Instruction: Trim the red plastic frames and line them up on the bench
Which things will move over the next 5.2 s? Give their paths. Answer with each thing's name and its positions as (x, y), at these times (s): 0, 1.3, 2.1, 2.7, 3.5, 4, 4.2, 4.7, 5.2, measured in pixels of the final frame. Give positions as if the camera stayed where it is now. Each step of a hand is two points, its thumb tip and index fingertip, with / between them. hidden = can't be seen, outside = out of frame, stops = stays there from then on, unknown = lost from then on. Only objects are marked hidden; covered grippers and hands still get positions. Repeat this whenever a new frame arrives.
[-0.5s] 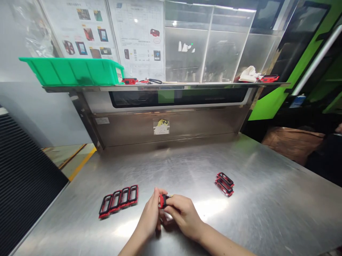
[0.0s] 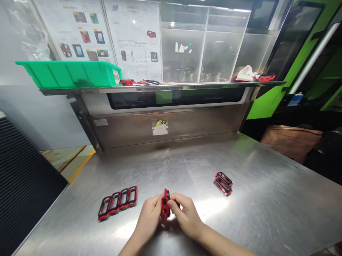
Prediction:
red and black plastic frame: (166, 204) (168, 192) (165, 199) (165, 201) (164, 205) (163, 207) (161, 208) (161, 209) (163, 198)
left hand: (168, 194)/(167, 212) (161, 191)/(162, 202) (159, 191)/(160, 206) (160, 187)/(164, 204) (163, 188)/(162, 207) (162, 189)/(166, 207) (160, 187)/(169, 209) (162, 187)/(168, 205) (169, 199)/(165, 188)
right hand: (168, 200)/(166, 212) (170, 192)/(168, 202) (169, 196)/(163, 193) (169, 192)/(166, 204) (165, 194)/(167, 210) (164, 203)/(166, 218) (165, 203)/(165, 216) (166, 204)/(164, 196) (168, 192)/(170, 204)

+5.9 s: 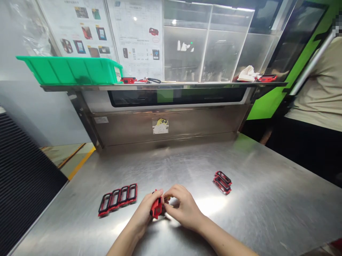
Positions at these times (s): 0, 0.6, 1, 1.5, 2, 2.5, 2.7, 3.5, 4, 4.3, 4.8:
yellow-handled side cutters: (167, 199) (171, 188) (166, 204) (166, 207) (165, 207) (173, 188) (173, 188) hidden hidden hidden hidden
left hand: (164, 188)/(163, 203) (158, 182)/(160, 196) (159, 184)/(164, 205) (162, 185)/(164, 205) (162, 187)/(166, 210) (156, 182)/(164, 201) (156, 183)/(163, 201) (159, 188)/(166, 215) (160, 188)/(165, 214) (160, 188)/(164, 214) (158, 187)/(163, 218)
right hand: (168, 204)/(163, 201) (170, 194)/(169, 191) (164, 215)/(161, 210) (161, 218)/(160, 214) (160, 214)/(158, 217) (172, 190)/(171, 190) (170, 191)/(171, 189) (165, 200)/(156, 198) (164, 202)/(157, 199) (163, 211)/(157, 200) (162, 218)/(157, 200)

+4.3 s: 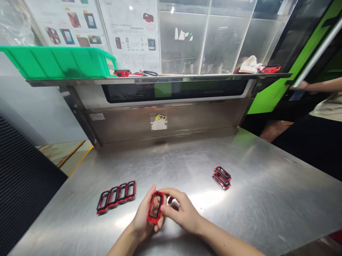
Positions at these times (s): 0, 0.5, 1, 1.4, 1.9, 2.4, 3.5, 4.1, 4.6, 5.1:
red and black plastic frame: (156, 207) (155, 208) (155, 204) (150, 188) (150, 186) hidden (137, 190) stops
red and black plastic frame: (222, 181) (222, 181) (222, 181) (222, 181) (222, 181) (211, 179) (157, 202) (157, 203) (154, 200) (162, 198)
left hand: (158, 185)/(162, 211) (156, 184)/(161, 216) (155, 181)/(162, 206) (156, 183)/(151, 194) (151, 185)/(146, 179) (141, 186)/(147, 178) (155, 186)/(165, 191) (156, 186)/(166, 192) (152, 183)/(163, 189) (161, 190)/(169, 191)
right hand: (161, 209)/(155, 197) (160, 216)/(155, 197) (159, 208)/(155, 202) (169, 188)/(165, 185) (213, 176)/(209, 175) (212, 178)/(206, 172) (160, 208)/(167, 201) (160, 208)/(167, 201) (157, 211)/(156, 215) (163, 200)/(167, 206)

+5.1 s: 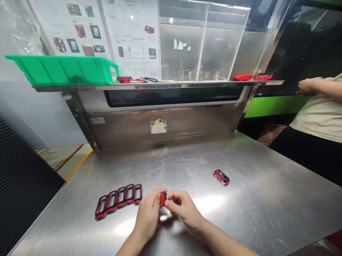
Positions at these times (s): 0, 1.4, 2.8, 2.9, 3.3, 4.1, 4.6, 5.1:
red and black plastic frame: (163, 199) (165, 204) (165, 204) (165, 204) (165, 204) (160, 198) (166, 194) (171, 191)
left hand: (161, 193)/(169, 195) (166, 192)/(165, 218) (161, 194)/(160, 215) (162, 194)/(160, 215) (162, 194)/(161, 217) (161, 188)/(158, 212) (158, 188)/(158, 198) (168, 196)/(168, 204)
right hand: (163, 203)/(166, 209) (167, 190)/(173, 208) (168, 206)/(171, 209) (168, 205)/(171, 209) (168, 205)/(173, 209) (164, 207)/(161, 212) (167, 192)/(167, 204) (170, 189)/(168, 200)

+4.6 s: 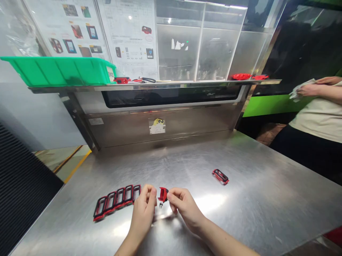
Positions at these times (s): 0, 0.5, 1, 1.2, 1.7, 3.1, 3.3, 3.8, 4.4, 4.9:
left hand: (157, 189)/(156, 198) (166, 196)/(167, 204) (153, 187)/(152, 203) (154, 189)/(154, 203) (153, 188)/(155, 198) (155, 192)/(155, 199) (155, 192)/(155, 198) (154, 184)/(156, 198) (155, 188)/(157, 201) (156, 191)/(158, 204)
right hand: (166, 193)/(166, 204) (168, 189)/(167, 200) (164, 197)/(158, 196) (163, 195)/(158, 195) (165, 191)/(164, 197) (165, 201)/(167, 212) (164, 201)/(166, 212) (166, 191)/(164, 206) (163, 199)/(164, 206) (165, 195)/(165, 208)

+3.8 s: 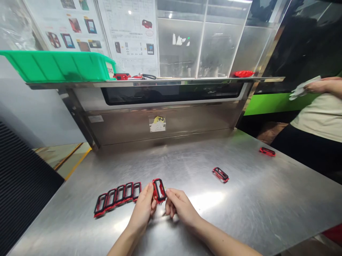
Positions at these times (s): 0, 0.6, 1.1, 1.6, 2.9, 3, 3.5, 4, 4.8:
red and black plastic frame: (159, 191) (160, 192) (160, 193) (159, 197) (153, 196) (153, 194) (154, 201) (150, 199) (154, 201)
yellow-handled side cutters: (162, 200) (162, 200) (162, 200) (162, 200) (162, 200) (164, 199) (165, 196) (165, 192) (162, 199)
left hand: (154, 182)/(156, 195) (155, 186)/(157, 198) (156, 189)/(158, 202) (158, 187)/(160, 208) (153, 181)/(158, 188) (154, 181)/(158, 187) (157, 186)/(161, 196) (154, 186)/(158, 191) (155, 185)/(157, 200)
right hand: (166, 189)/(164, 204) (163, 196)/(164, 203) (165, 192)/(165, 205) (164, 194)/(164, 209) (168, 207)/(159, 195) (167, 204)/(162, 198) (165, 199)/(162, 199) (163, 202)/(161, 188) (161, 209)/(157, 193)

